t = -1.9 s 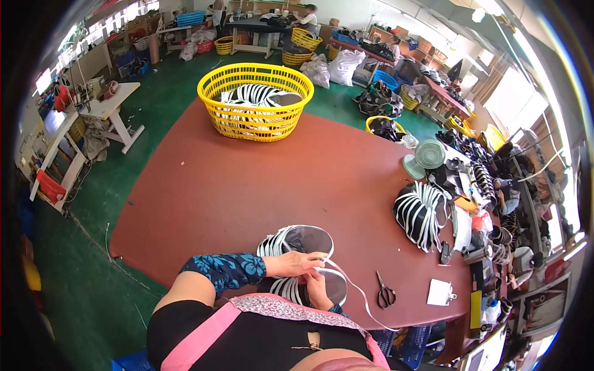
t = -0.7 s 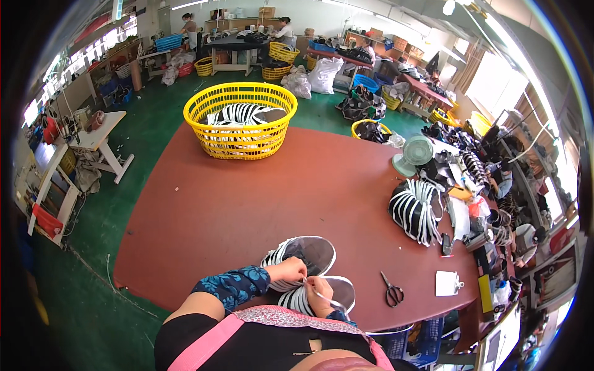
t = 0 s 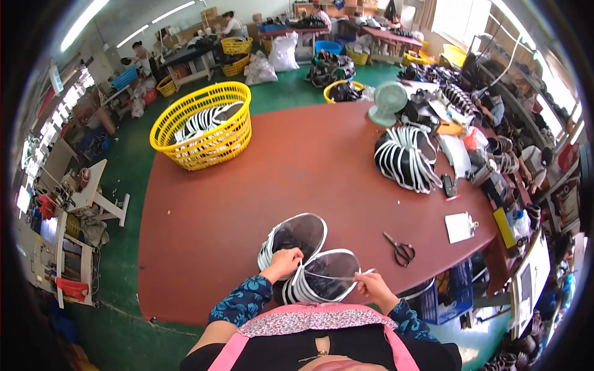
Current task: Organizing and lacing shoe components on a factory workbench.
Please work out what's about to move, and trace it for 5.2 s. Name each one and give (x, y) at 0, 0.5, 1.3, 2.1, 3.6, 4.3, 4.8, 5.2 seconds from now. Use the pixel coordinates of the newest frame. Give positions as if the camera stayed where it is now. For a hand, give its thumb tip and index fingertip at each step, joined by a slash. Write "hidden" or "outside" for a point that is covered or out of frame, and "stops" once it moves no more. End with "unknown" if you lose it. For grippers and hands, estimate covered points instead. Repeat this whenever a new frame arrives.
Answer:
long white binding strip: (355, 277) (377, 278) (377, 278) (389, 279) (379, 290) stops
small dark gray oval piece: hidden hidden hidden hidden hidden hidden (366, 262) (381, 256)
left hand: (299, 257)/(301, 257) (345, 290)/(338, 284) (368, 280)/(361, 283) (379, 295)/(373, 294) (284, 301)/(279, 300) (285, 301)/(277, 303) (307, 312)/(301, 305) (313, 306)/(310, 302)
right hand: (358, 273)/(354, 282) (419, 249)/(425, 241) (425, 241)/(429, 235) (402, 256)/(407, 253) (381, 269)/(380, 262) (353, 283)/(349, 273) (365, 266)/(370, 258) (378, 259)/(386, 254)

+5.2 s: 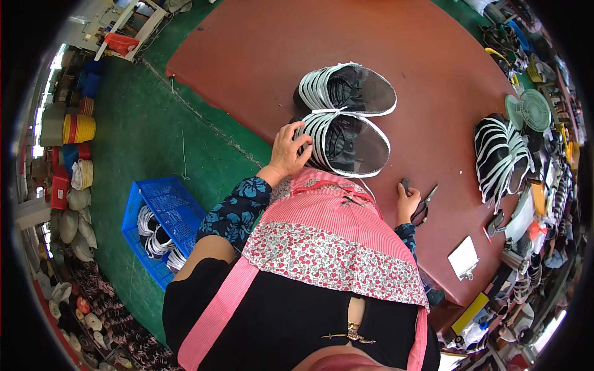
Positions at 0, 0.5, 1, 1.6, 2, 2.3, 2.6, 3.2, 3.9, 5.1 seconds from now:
left hand: (307, 147)/(308, 140) (304, 103)/(296, 98) (306, 87)/(311, 74) (321, 89)/(317, 80) (316, 88)/(309, 77) (320, 87)/(312, 76) (313, 89)/(304, 77) (303, 134)/(303, 113) (298, 142)/(299, 125) (291, 142)/(295, 125)
right hand: (400, 184)/(409, 189) (399, 182)/(410, 187) (399, 182)/(410, 188) (400, 183)/(412, 188) (410, 179)/(416, 171) (322, 301)/(304, 304) (248, 280)/(237, 301) (335, 214)/(342, 209) (362, 210)/(385, 209) (357, 211)/(381, 209)

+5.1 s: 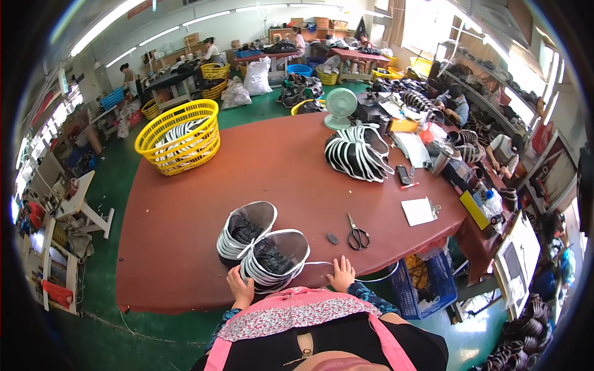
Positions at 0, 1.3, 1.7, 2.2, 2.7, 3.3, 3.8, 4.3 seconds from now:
bundle of black shoe uppers with white trim: (257, 243) (258, 242) (264, 232) (260, 237) stops
long white binding strip: (364, 281) (364, 281) (364, 281) (324, 276) (348, 250) (356, 248) (354, 252) (345, 274)
white notepad with metal clip: (419, 211) (419, 211) (419, 211) (419, 211) (419, 211) (419, 211) (412, 212) (381, 228)
red pen: (410, 185) (410, 185) (410, 185) (410, 185) (410, 185) (409, 185) (431, 207) (408, 216)
left hand: (248, 277)/(240, 265) (259, 281)/(256, 279) (275, 272)/(271, 270) (275, 269)/(267, 268) (322, 267)/(304, 265) (340, 266)/(323, 263) (336, 262)/(321, 264) (309, 271)/(304, 274)
right hand: (328, 276)/(337, 258) (326, 276)/(334, 257) (339, 280)/(338, 262) (373, 253)/(371, 252) (423, 196)/(421, 196) (418, 185)/(417, 182) (428, 204)/(431, 201) (399, 219)/(402, 213)

